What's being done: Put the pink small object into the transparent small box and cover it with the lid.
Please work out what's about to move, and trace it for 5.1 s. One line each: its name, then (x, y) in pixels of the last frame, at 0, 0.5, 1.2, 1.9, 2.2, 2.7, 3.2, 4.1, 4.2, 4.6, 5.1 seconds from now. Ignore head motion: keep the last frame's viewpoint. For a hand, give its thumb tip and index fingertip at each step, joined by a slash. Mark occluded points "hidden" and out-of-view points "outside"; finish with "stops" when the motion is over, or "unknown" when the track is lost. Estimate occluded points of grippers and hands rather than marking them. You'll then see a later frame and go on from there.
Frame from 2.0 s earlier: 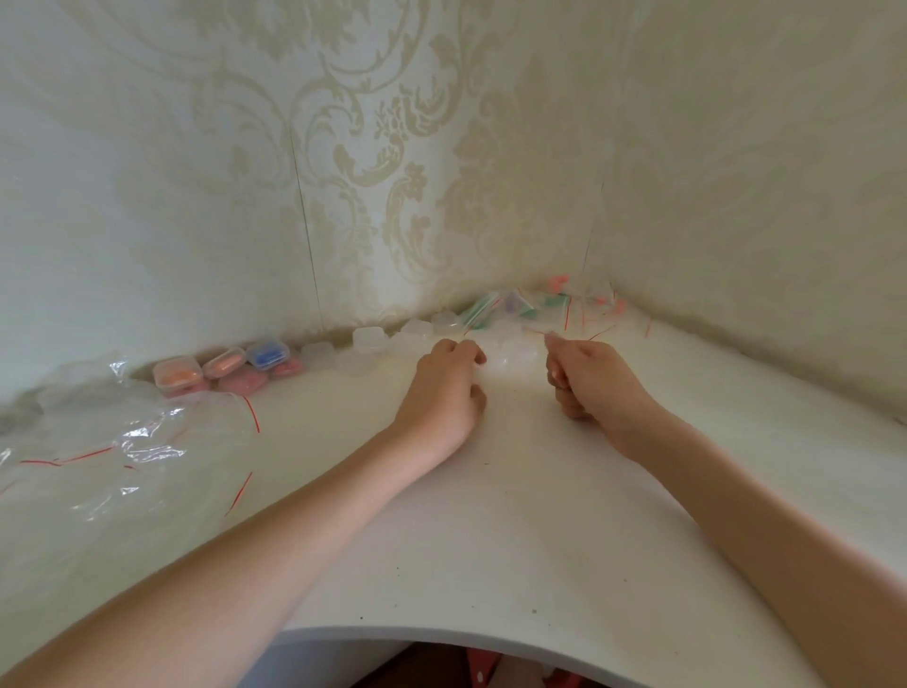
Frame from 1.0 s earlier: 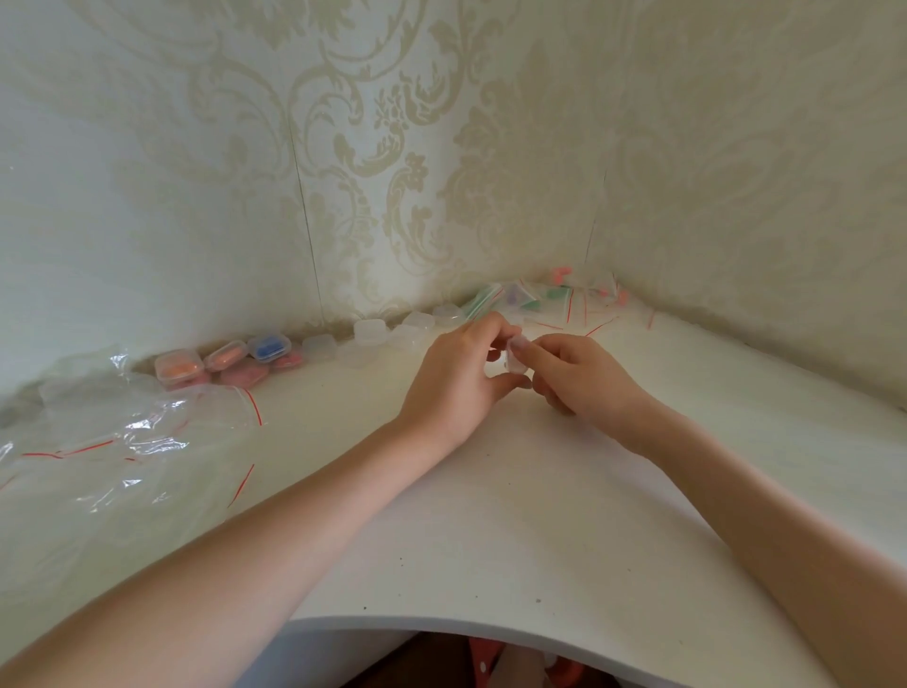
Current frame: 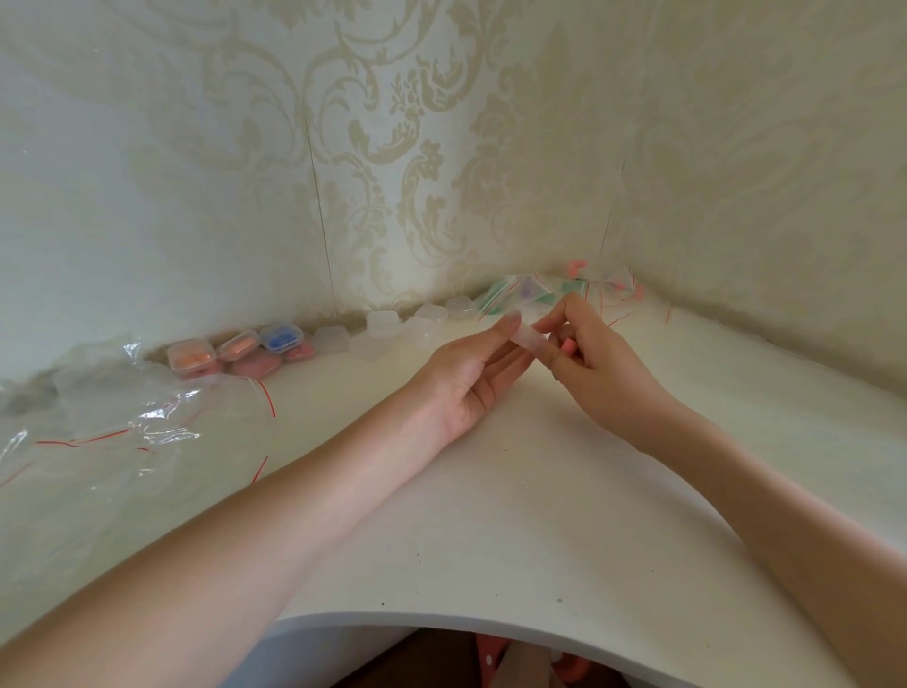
pink earplugs: (568, 346) hidden hidden (582, 353) (555, 354) (514, 355) (534, 343) (530, 355) stops
small transparent lidded box: (530, 338) (534, 346) (540, 346) (536, 351) (502, 341) (521, 350) (527, 349) (532, 350) stops
left hand: (522, 320)/(541, 336) (532, 338)/(530, 327) (533, 343)/(543, 338) (541, 370)/(545, 344) (521, 348)/(516, 337) (516, 363)/(524, 342) (542, 342)/(544, 348) (536, 354)/(552, 350) (533, 352)/(550, 351) (514, 322)/(542, 348) (552, 361)/(539, 341)
right hand: (523, 329)/(539, 341) (543, 338)/(549, 346) (546, 314)/(562, 333) (575, 335)/(534, 334) (548, 341)/(538, 320) (573, 369)/(536, 338) (521, 343)/(530, 331) (530, 349)/(536, 332) (543, 329)/(553, 304) (555, 318)/(533, 333) (539, 337)/(527, 331)

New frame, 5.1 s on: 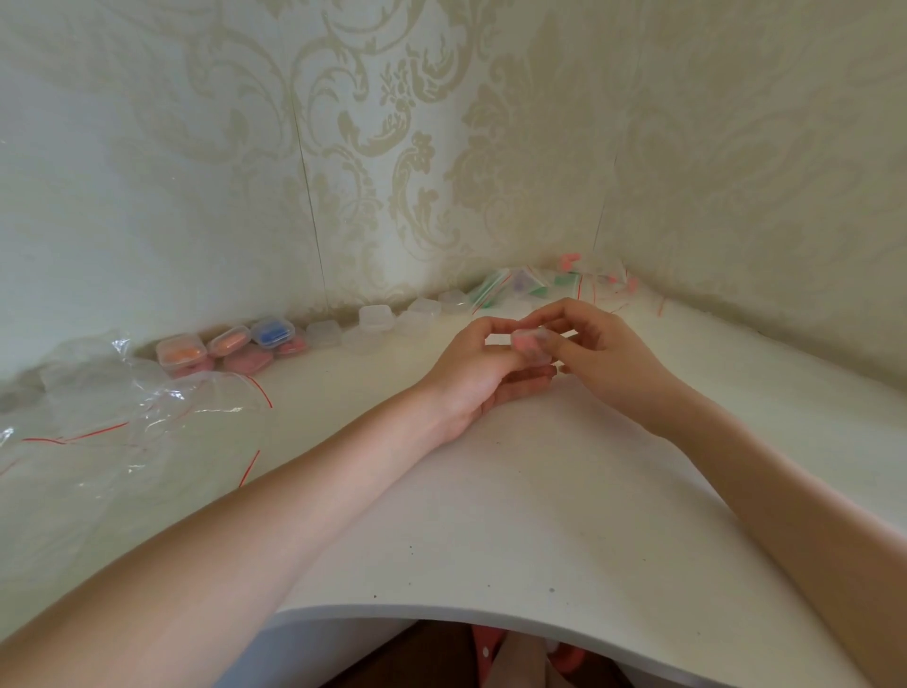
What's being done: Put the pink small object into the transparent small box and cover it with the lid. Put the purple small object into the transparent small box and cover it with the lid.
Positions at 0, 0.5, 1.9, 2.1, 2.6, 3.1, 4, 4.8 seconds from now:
pink earplugs: (526, 343) (512, 348) (268, 367) stops
small transparent lidded box: (530, 343) (511, 345) (267, 365) stops
purple earplugs: (520, 281) (520, 281) (520, 281) (520, 281) (601, 230) (534, 295) hidden hidden
clear zip bag with red stripe: (526, 281) (526, 281) (526, 281) (526, 281) (619, 234) (573, 296) (587, 318) (583, 328)
left hand: (545, 353)/(532, 333) (520, 341)/(514, 323) (536, 335)/(534, 293) (532, 341)/(529, 316) (513, 312)/(497, 277) (556, 308)/(553, 300) (587, 307)/(581, 320) (573, 304)/(574, 320)
right hand: (532, 329)/(519, 323) (569, 303)/(541, 314) (599, 320)/(584, 287) (569, 308)/(576, 267) (640, 265)/(632, 267) (584, 319)/(583, 329) (572, 338)/(583, 345) (583, 318)/(595, 336)

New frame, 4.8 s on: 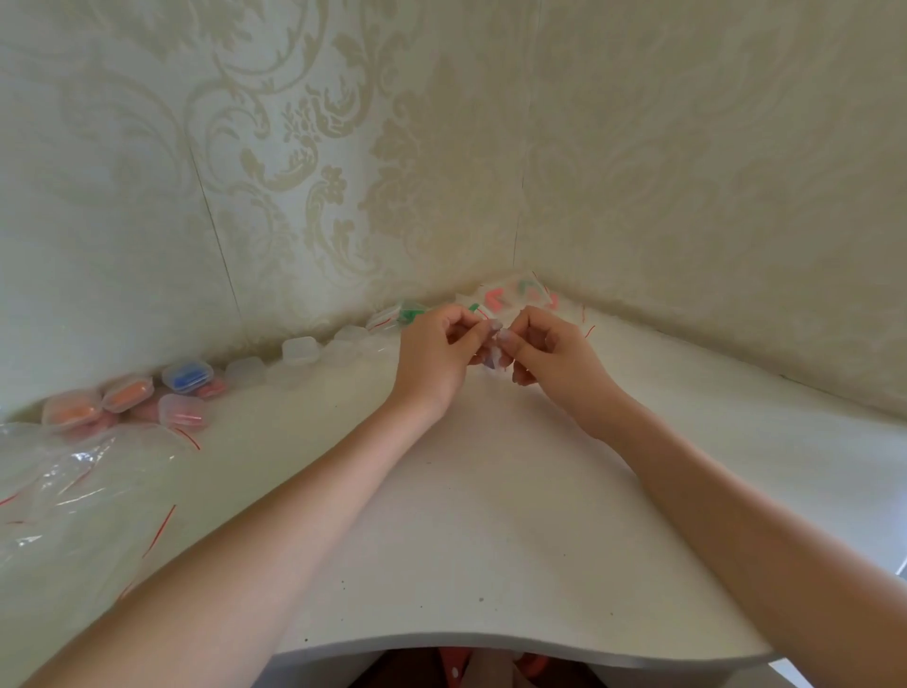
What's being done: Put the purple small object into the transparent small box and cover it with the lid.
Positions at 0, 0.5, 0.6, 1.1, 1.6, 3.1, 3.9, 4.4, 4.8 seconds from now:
purple earplugs: hidden hidden hidden hidden hidden (503, 321) (472, 366) (448, 355) (445, 339)
clear zip bag with red stripe: (493, 345) (500, 334) (506, 335) (523, 330) (530, 337) (497, 313) (93, 380) (39, 450) (14, 446)
left hand: (490, 321)/(491, 335) (495, 320)/(500, 335) (499, 319)/(503, 336) (511, 335)/(508, 364) (527, 340)/(514, 359) (465, 326)/(449, 317) (2, 340)/(0, 313) outside (411, 370)/(412, 335)
right hand: (500, 333)/(511, 349) (514, 322)/(521, 340) (514, 321)/(519, 338) (548, 309)/(552, 327) (525, 359)/(517, 374) (505, 326)/(490, 333) (482, 354)/(482, 384) (463, 345)/(462, 368) (467, 332)/(456, 341)

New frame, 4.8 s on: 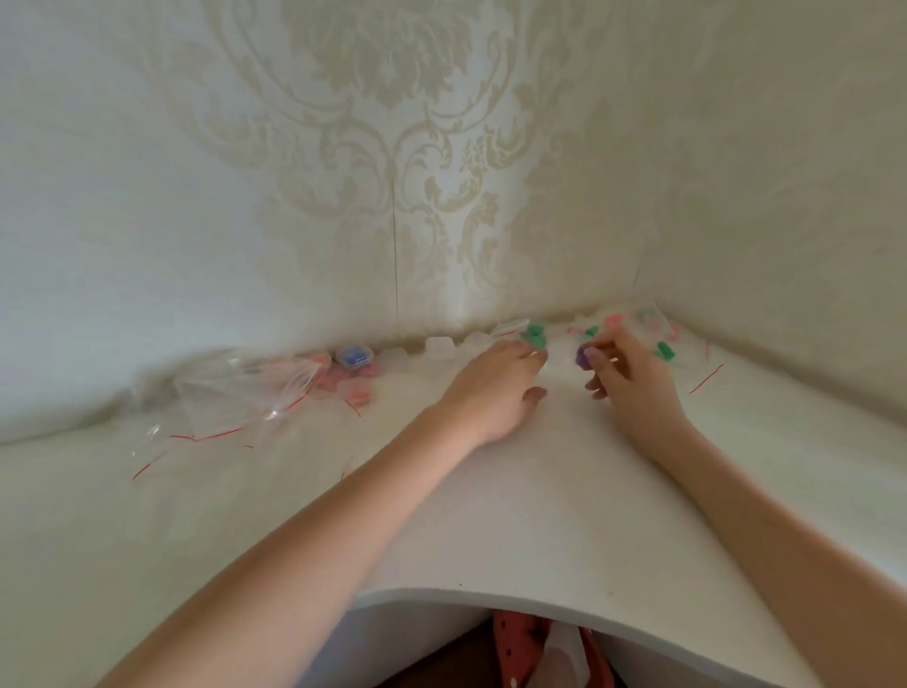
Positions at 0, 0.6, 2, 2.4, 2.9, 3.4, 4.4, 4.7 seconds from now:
purple earplugs: (584, 356) (561, 384) hidden hidden (615, 358) (600, 370) (606, 370) (608, 369)
small transparent lidded box: (534, 372) (536, 385) (556, 372) (561, 378) (566, 358) (566, 369) (559, 360) (560, 359)
left hand: (540, 380)/(542, 348) (543, 389)/(548, 380) (568, 390)/(559, 353) (571, 397)/(565, 355) (572, 351)/(572, 354) (569, 348)/(580, 358) (562, 353)/(569, 347) (558, 345)/(568, 346)
right hand: (595, 352)/(584, 359) (558, 388)/(537, 371) (559, 354)/(584, 392) (558, 363)/(570, 391) (576, 342)/(567, 332) (558, 374)/(562, 349) (558, 358)/(559, 343) (561, 368)/(566, 344)

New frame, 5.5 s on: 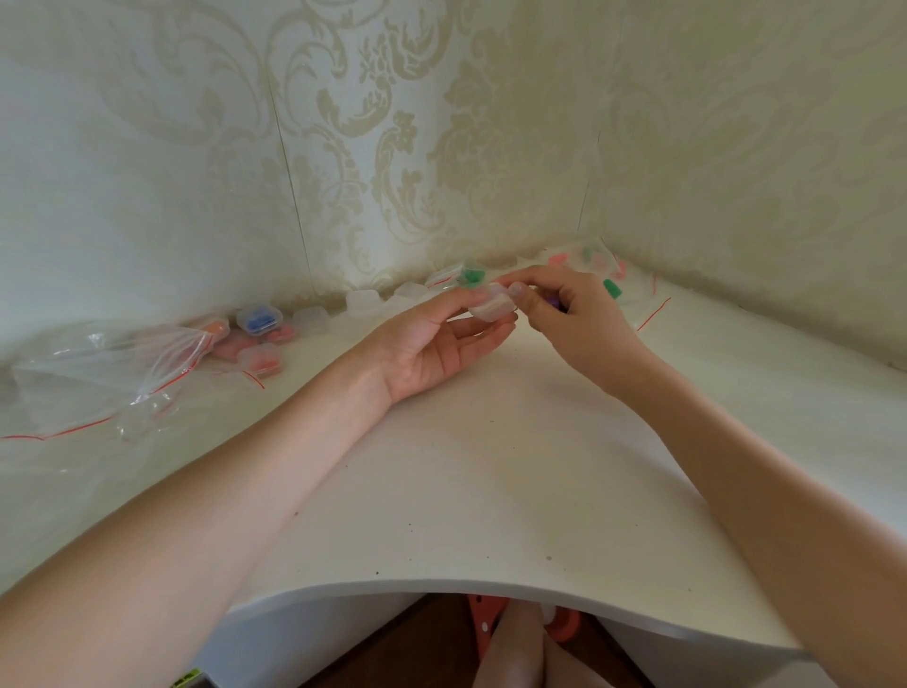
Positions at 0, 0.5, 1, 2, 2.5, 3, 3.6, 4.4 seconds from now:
purple earplugs: (554, 301) (545, 303) (547, 310) (507, 325) (490, 327) (487, 331) (491, 327) (493, 321)
small transparent lidded box: (492, 304) (496, 305) (495, 314) (505, 323) (498, 322) stops
left hand: (495, 298)/(505, 291) (488, 291)/(509, 296) (496, 310)/(499, 298) (501, 310)/(521, 315) (497, 315)/(510, 308) (492, 325)/(511, 316) (493, 324)/(507, 315) (502, 316)/(521, 315)
right hand: (510, 282)/(488, 284) (502, 288)/(487, 295) (544, 295)/(517, 289) (495, 295)/(507, 312) (536, 290)/(493, 301) (509, 303)/(519, 294) (489, 310)/(507, 332) (502, 303)/(494, 297)

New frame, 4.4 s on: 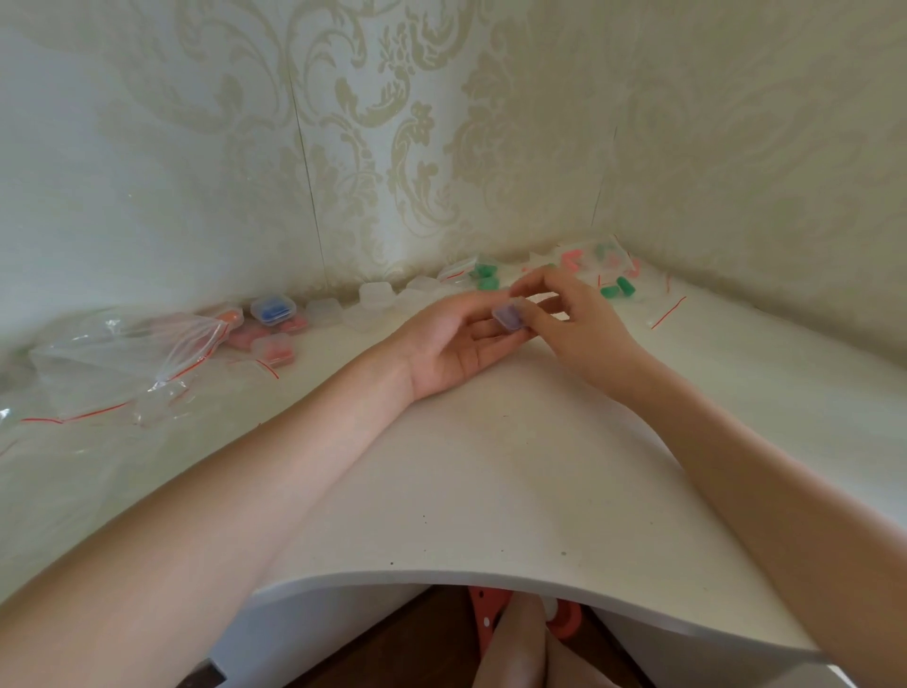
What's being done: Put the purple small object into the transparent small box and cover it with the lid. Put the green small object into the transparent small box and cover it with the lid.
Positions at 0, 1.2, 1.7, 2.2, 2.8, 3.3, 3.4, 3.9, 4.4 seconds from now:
purple earplugs: (509, 316) hidden (326, 351) stops
small transparent lidded box: (510, 315) hidden (326, 352) stops
green earplugs: (618, 288) (618, 288) (618, 288) (568, 296) (488, 328) (512, 311) (535, 296) hidden hidden
clear zip bag with red stripe: (645, 301) (645, 301) (645, 301) (584, 290) (520, 310) (541, 291) (548, 281) (521, 320) (518, 314)
left hand: (517, 311)/(535, 311) (313, 281)/(310, 276) (391, 332)/(411, 308) (504, 300)/(484, 253) (489, 265)/(484, 300) (461, 255)/(439, 258) (506, 262)/(487, 275) (518, 291)/(517, 322) (506, 294)/(502, 322)
right hand: (517, 298)/(509, 292) (539, 295)/(523, 294) (635, 323)/(631, 306) (611, 258)/(596, 279) (545, 293)/(540, 298) (574, 284)/(578, 292) (579, 274)/(586, 288) (520, 314)/(538, 324) (519, 298)/(535, 319)

